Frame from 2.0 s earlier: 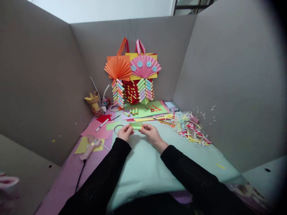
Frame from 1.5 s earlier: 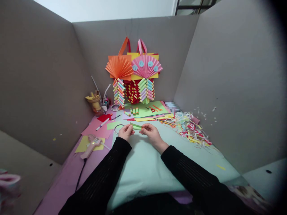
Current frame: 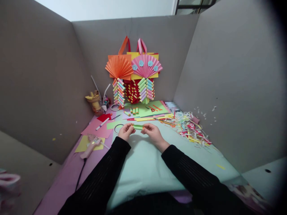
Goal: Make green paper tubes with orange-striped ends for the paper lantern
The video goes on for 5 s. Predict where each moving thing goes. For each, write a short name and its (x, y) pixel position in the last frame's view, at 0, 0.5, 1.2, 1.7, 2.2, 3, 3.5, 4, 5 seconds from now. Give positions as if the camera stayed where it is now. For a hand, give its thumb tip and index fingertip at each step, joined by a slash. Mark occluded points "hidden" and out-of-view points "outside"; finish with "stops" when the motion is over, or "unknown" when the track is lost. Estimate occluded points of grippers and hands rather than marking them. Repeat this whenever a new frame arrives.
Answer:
right hand: (142, 129)/(143, 127) (143, 128)/(144, 126) (142, 129)/(143, 128) (143, 128)/(144, 127) (144, 126)/(143, 126) (145, 126)/(145, 128) (146, 125)/(147, 128) stops

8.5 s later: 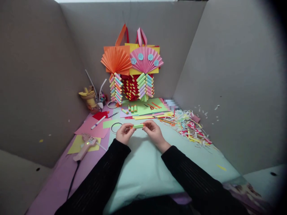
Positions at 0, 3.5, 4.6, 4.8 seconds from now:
green paper tube with orange ends: (139, 126) hidden (128, 123) (128, 123)
pink hot glue gun: (86, 146) (131, 120) (132, 136) (132, 136)
right hand: (144, 127)/(144, 124) (123, 125)/(122, 132) (127, 141)/(126, 146) (127, 141)/(126, 145)

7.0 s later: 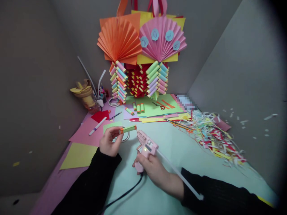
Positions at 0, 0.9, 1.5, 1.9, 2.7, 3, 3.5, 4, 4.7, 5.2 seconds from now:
green paper tube with orange ends: (129, 129) (147, 128) (142, 126) (154, 135) (158, 140) (158, 141) (158, 141) (158, 141) (154, 143) (151, 145)
pink hot glue gun: (145, 148) (75, 148) (82, 153) stops
left hand: (123, 135)/(118, 129) (144, 131)/(138, 128) (140, 132)/(135, 126) (149, 139)/(144, 133) (154, 144)/(148, 139) (153, 144)/(148, 139) (153, 145)/(148, 140) (155, 145)/(148, 140) (151, 146)/(147, 143) (147, 146)/(146, 145)
right hand: (137, 154)/(136, 161) (53, 172)/(60, 167) (116, 166)/(114, 162) (159, 141)/(159, 130) (163, 143)/(165, 139) (163, 144)/(165, 140) (163, 144)/(167, 138) (164, 144)/(167, 139) (160, 146)/(162, 142) (157, 150)/(152, 148)

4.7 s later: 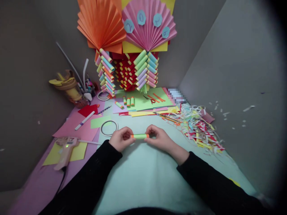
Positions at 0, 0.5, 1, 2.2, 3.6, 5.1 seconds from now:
right hand: (145, 139)/(148, 135) (143, 143)/(138, 142) (141, 140)/(135, 139) (141, 137)/(137, 136) (145, 137)/(145, 134) (144, 141)/(143, 133)

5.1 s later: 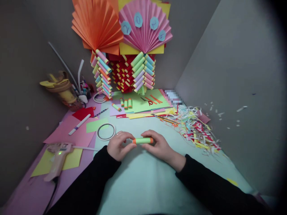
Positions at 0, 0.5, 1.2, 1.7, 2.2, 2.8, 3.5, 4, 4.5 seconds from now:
green paper tube with orange ends: (143, 140) (143, 143) (140, 140) (140, 139) (141, 140) (138, 135) (139, 135) (142, 137) (140, 140)
left hand: (136, 143)/(134, 140) (138, 146)/(138, 143) (135, 142)/(135, 139) (135, 142)/(131, 138) (135, 142)/(132, 138) (132, 138)/(127, 137) (130, 136)/(129, 135) (136, 141)/(135, 134) (137, 142)/(133, 135)
right hand: (143, 145)/(142, 137) (141, 146)/(141, 142) (143, 142)/(146, 138) (144, 143)/(148, 138) (144, 144)/(151, 141) (145, 138)/(146, 133) (144, 139)/(146, 135) (147, 135)/(146, 129) (146, 138)/(144, 132)

